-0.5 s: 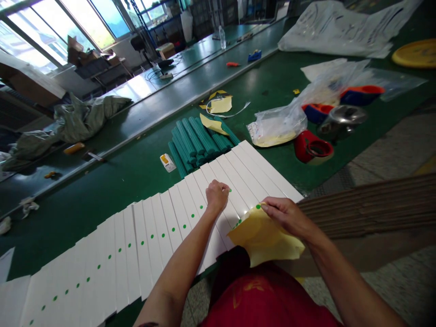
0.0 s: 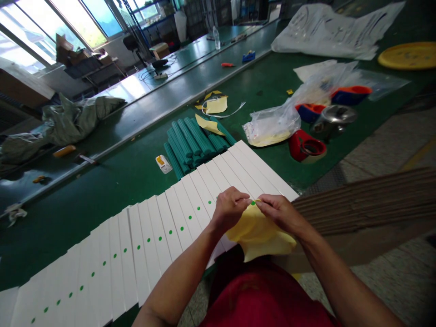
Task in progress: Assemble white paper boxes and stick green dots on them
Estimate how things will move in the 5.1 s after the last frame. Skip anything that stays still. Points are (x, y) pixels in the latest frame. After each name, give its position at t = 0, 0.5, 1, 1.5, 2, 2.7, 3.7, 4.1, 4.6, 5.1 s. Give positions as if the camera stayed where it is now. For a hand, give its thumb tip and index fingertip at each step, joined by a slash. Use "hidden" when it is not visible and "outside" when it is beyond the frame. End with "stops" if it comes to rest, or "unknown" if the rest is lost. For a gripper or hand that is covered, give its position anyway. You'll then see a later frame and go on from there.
yellow sticker backing sheet: (260, 233) (261, 233) (257, 230) (259, 228) (258, 221) (252, 227) (254, 234) (253, 235) (252, 237) (254, 239)
green dot sticker: (253, 203) (253, 202) (243, 190) (241, 188) stops
left hand: (247, 199)/(250, 200) (250, 200)/(250, 205) (239, 190)/(241, 192) (234, 186)/(238, 188) (241, 204)/(238, 200) (237, 204)/(238, 192) (239, 210)/(235, 194) (237, 206)/(235, 198) (240, 204)/(245, 205) (244, 205)/(244, 209)
right hand: (255, 203)/(263, 213) (254, 202)/(266, 211) (257, 200)/(267, 209) (260, 199)/(266, 210) (263, 194)/(263, 202) (248, 202)/(250, 204) (248, 202)/(252, 212) (246, 207)/(245, 210) (244, 209)/(245, 215) (248, 208)/(249, 216)

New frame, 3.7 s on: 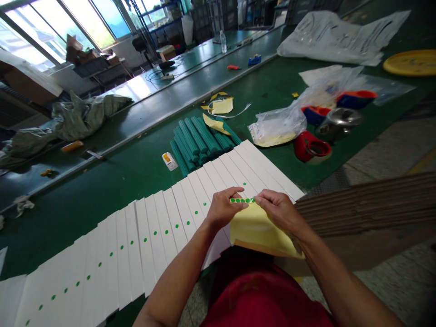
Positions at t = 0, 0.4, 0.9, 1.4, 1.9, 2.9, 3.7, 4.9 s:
yellow sticker backing sheet: (261, 229) (260, 229) (259, 232) (261, 233) (270, 233) (275, 225) (272, 220) (291, 216)
green dot sticker: (253, 200) (251, 199) (251, 202) (250, 204) (249, 185) (251, 179) stops
left hand: (246, 205)/(242, 190) (244, 201)/(242, 195) (247, 200)/(252, 200) (251, 200)/(250, 205) (246, 183)/(250, 185) (263, 194)/(262, 193) (264, 193)/(263, 197) (258, 173)/(259, 176)
right hand: (256, 198)/(259, 208) (253, 202)/(252, 206) (252, 204)/(252, 210) (255, 204)/(256, 212) (265, 205)/(265, 213) (276, 197)/(272, 204) (273, 195)/(271, 202) (291, 192)/(287, 200)

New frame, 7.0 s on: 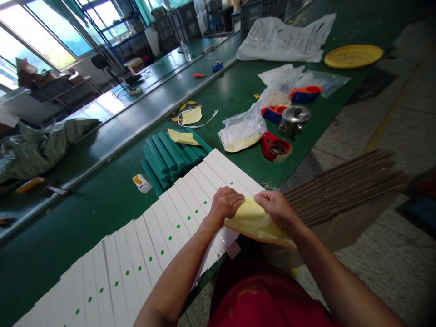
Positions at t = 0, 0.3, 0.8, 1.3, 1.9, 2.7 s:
yellow sticker backing sheet: (255, 222) (257, 222) (254, 227) (254, 231) (255, 233) (258, 235)
left hand: (243, 199)/(244, 200) (242, 201)/(243, 196) (244, 203)/(243, 190) (241, 202)/(237, 191) (240, 202)/(243, 202) (242, 203)/(242, 208)
right hand: (254, 198)/(255, 206) (254, 198)/(255, 206) (247, 205)/(247, 207) (245, 207)/(245, 209) (245, 205)/(248, 213) (246, 207)/(248, 214)

